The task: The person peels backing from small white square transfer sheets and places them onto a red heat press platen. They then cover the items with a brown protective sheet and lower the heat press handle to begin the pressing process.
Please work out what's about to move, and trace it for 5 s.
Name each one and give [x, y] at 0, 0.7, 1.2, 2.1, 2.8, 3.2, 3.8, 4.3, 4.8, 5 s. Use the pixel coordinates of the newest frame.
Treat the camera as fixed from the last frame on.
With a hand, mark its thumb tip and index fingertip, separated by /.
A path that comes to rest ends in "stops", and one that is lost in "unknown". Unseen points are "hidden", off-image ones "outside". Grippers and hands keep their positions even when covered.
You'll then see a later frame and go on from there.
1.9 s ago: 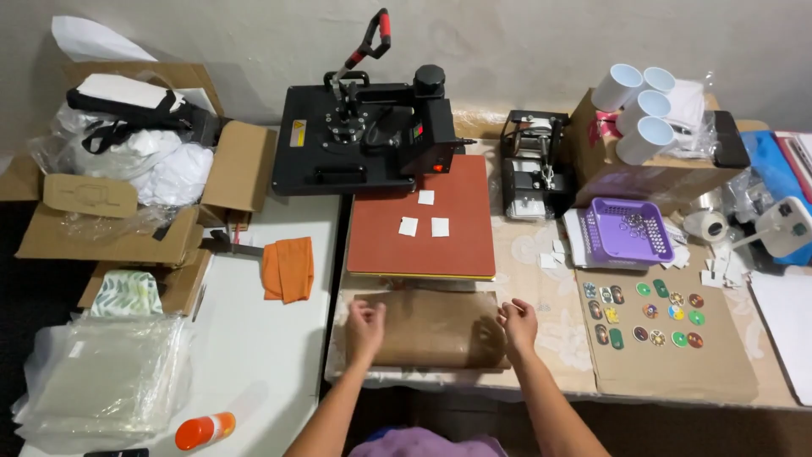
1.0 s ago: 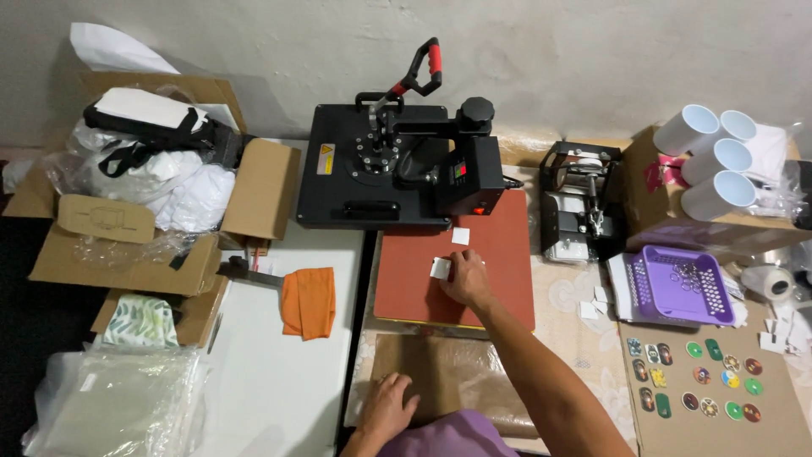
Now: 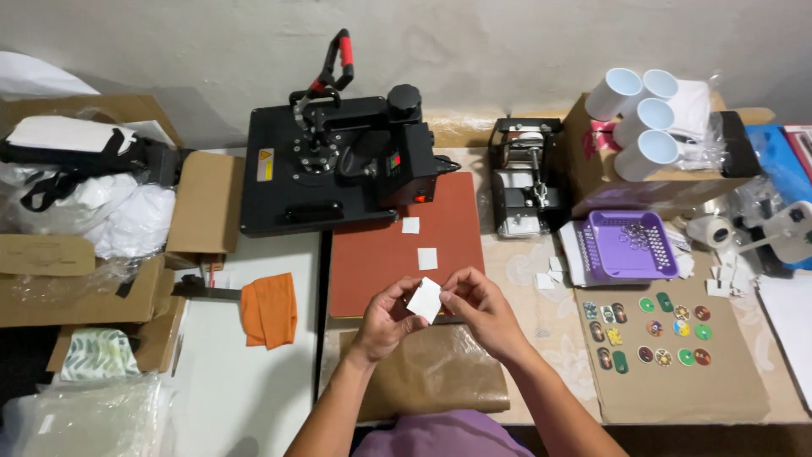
white square transfer sheet: [425, 300] [642, 336] [702, 354] [722, 368] [730, 367] [731, 365] [730, 367] [724, 366] [706, 356] [706, 355]
left hand: [430, 321]/[427, 280] [647, 362]/[641, 313] [704, 382]/[674, 322] [729, 396]/[687, 329] [729, 391]/[686, 327] [740, 395]/[698, 329] [732, 391]/[689, 329] [726, 385]/[687, 329] [713, 379]/[675, 324] [711, 376]/[675, 323]
right hand: [442, 298]/[443, 289] [635, 343]/[652, 334] [699, 347]/[709, 353] [729, 338]/[750, 370] [746, 344]/[755, 379] [733, 342]/[738, 365] [743, 347]/[743, 374] [733, 342]/[742, 376] [697, 355]/[714, 367] [698, 355]/[714, 369]

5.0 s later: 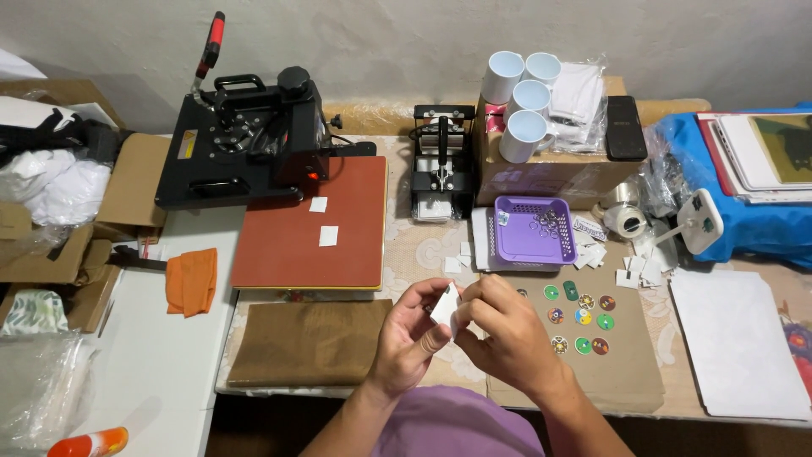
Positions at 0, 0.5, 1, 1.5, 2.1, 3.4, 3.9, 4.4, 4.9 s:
white square transfer sheet: [445, 308] [442, 307] [433, 303] [426, 293] [447, 300] [417, 299] [459, 360] [465, 370] [466, 374]
round black-and-white printed pendant: hidden hidden hidden hidden hidden [515, 332] [540, 332] [532, 326] [531, 317]
left hand: [445, 328]/[448, 284] [445, 325]/[448, 286] [432, 318]/[436, 281] [417, 301]/[420, 275] [457, 326]/[441, 283] [422, 307]/[413, 284] [465, 360]/[454, 343] [470, 369]/[458, 353] [472, 372]/[459, 357]
right hand: [454, 312]/[461, 324] [452, 318]/[458, 323] [453, 314]/[445, 314] [452, 316]/[446, 315] [463, 307]/[457, 301] [499, 331]/[514, 320] [536, 337]/[537, 328] [523, 334]/[526, 318] [524, 322]/[530, 308]

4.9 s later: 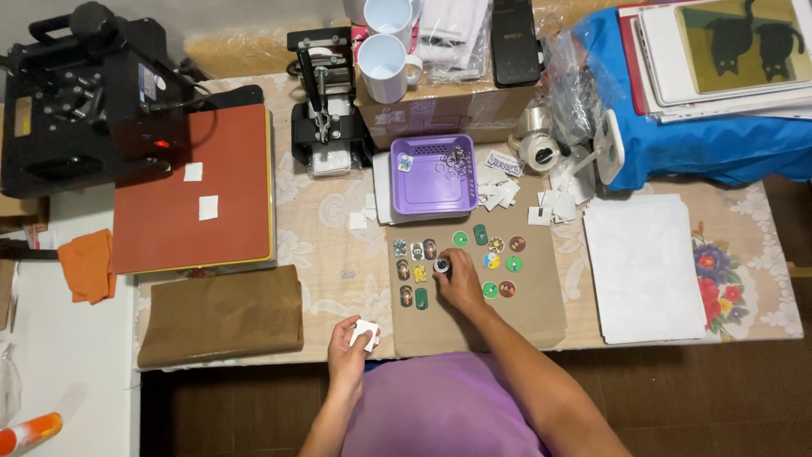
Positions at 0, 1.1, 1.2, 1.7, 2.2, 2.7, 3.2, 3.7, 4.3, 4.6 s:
white square transfer sheet: [365, 334] [418, 303] [429, 299] [504, 214] hidden hidden hidden hidden hidden hidden
white square transfer sheet: [208, 207] [208, 207] [208, 207] [208, 207] [208, 207] [208, 207] [208, 207] [206, 207] [261, 248] [315, 275]
round black-and-white printed pendant: [441, 265] [494, 231] stops
left hand: [370, 332]/[360, 318] [420, 294]/[416, 279] [426, 287]/[423, 272] [436, 301]/[426, 280] [393, 325]/[394, 320] [280, 275]/[281, 274] [228, 217]/[209, 212] [237, 208]/[197, 202] [285, 263]/[274, 239] [321, 295]/[323, 250]
right hand: [434, 272]/[440, 256] [428, 299]/[429, 276] [434, 295]/[440, 274] [518, 214]/[525, 206] [484, 238]/[484, 230] [409, 305]/[408, 302] [336, 341]/[338, 337] [339, 343]/[342, 341] [330, 303]/[336, 293] [367, 280]/[369, 260]

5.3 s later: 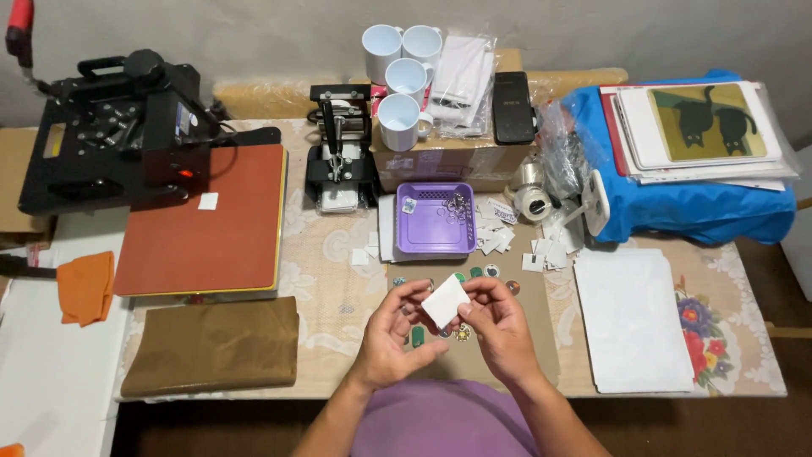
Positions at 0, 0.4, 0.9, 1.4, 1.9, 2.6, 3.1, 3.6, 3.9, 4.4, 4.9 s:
white square transfer sheet: [445, 302] [447, 313] [444, 310] [452, 327] [467, 326] [457, 326] [466, 333] stops
left hand: [446, 345]/[428, 284] [428, 318]/[439, 313] [441, 322]/[440, 284] [464, 361]/[444, 299] [436, 330]/[442, 313] [442, 336]/[451, 309] [457, 342]/[467, 319] [453, 339]/[459, 319] [455, 341]/[459, 321] [459, 346]/[460, 328] [460, 346]/[456, 326]
right hand: [462, 308]/[462, 291] [463, 309]/[456, 291] [457, 331]/[461, 327] [467, 331]/[476, 313] [485, 316]/[492, 297] [466, 360]/[475, 344] [471, 351]/[479, 347] [465, 342]/[496, 357] [466, 342]/[476, 344] [466, 340]/[497, 361] [473, 355]/[475, 347]

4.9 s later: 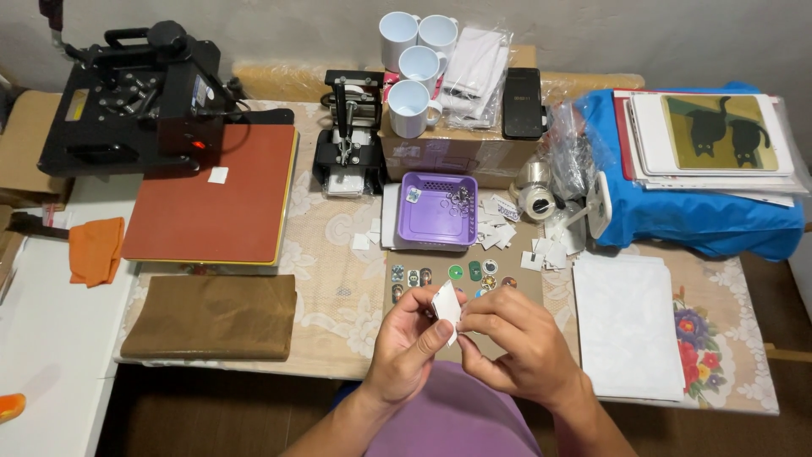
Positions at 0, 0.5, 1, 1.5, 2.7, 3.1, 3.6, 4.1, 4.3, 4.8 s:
white square transfer sheet: [447, 308] [450, 309] [445, 309] [441, 304] [398, 302] [396, 321] [391, 328] [389, 329] [384, 332] [387, 325]
round dark multicolored printed pendant: hidden hidden hidden hidden [509, 341] [510, 327] [510, 316] hidden hidden hidden
left hand: [447, 325]/[445, 307] [449, 326]/[449, 307] [439, 317]/[435, 292] [438, 317]/[433, 267] [409, 315]/[389, 282] [407, 333]/[392, 305] [402, 340]/[387, 313] [400, 341]/[385, 315] [394, 343]/[378, 317] [398, 337]/[382, 310]
right hand: [459, 333]/[461, 325] [464, 324]/[468, 325] [468, 330]/[474, 329] [467, 330]/[470, 330] [495, 338]/[505, 325] [500, 329]/[509, 313] [507, 322]/[516, 300] [482, 292]/[495, 272] [487, 286]/[494, 273] [486, 292]/[497, 273]

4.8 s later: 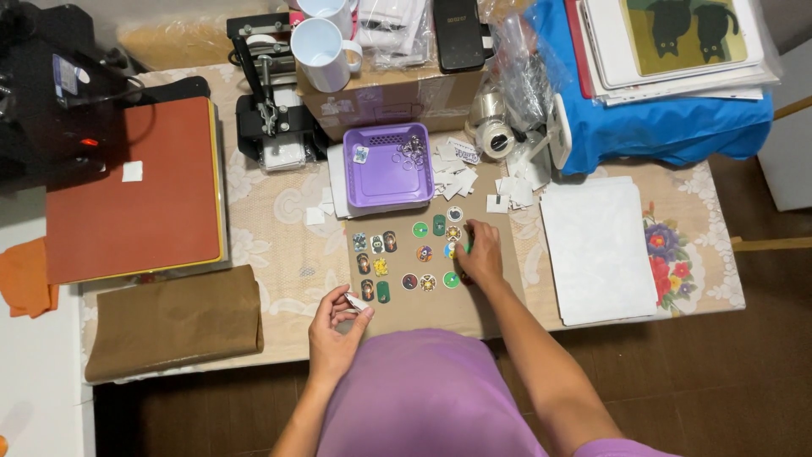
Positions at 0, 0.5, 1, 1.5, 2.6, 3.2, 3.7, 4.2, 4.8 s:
white square transfer sheet: [357, 302] [378, 295] [410, 290] [408, 297] hidden hidden hidden hidden hidden
small white square transfer sheet: [132, 171] [132, 171] [132, 171] [132, 171] [132, 171] [132, 171] [132, 171] [144, 172] [166, 249]
left hand: [369, 313]/[349, 287] [389, 309]/[367, 276] [413, 295]/[398, 266] [416, 297]/[402, 276] [373, 335]/[367, 325] [264, 340]/[260, 335] [172, 281]/[169, 282] [163, 179]/[143, 180] [184, 269]/[166, 246]
right hand: [459, 243]/[467, 222] [462, 289]/[472, 270] [434, 293]/[425, 280] [421, 299]/[416, 295] [436, 235]/[445, 228] [312, 253]/[318, 234] [239, 305]/[243, 302] [313, 334]/[317, 334] [239, 292]/[243, 279]

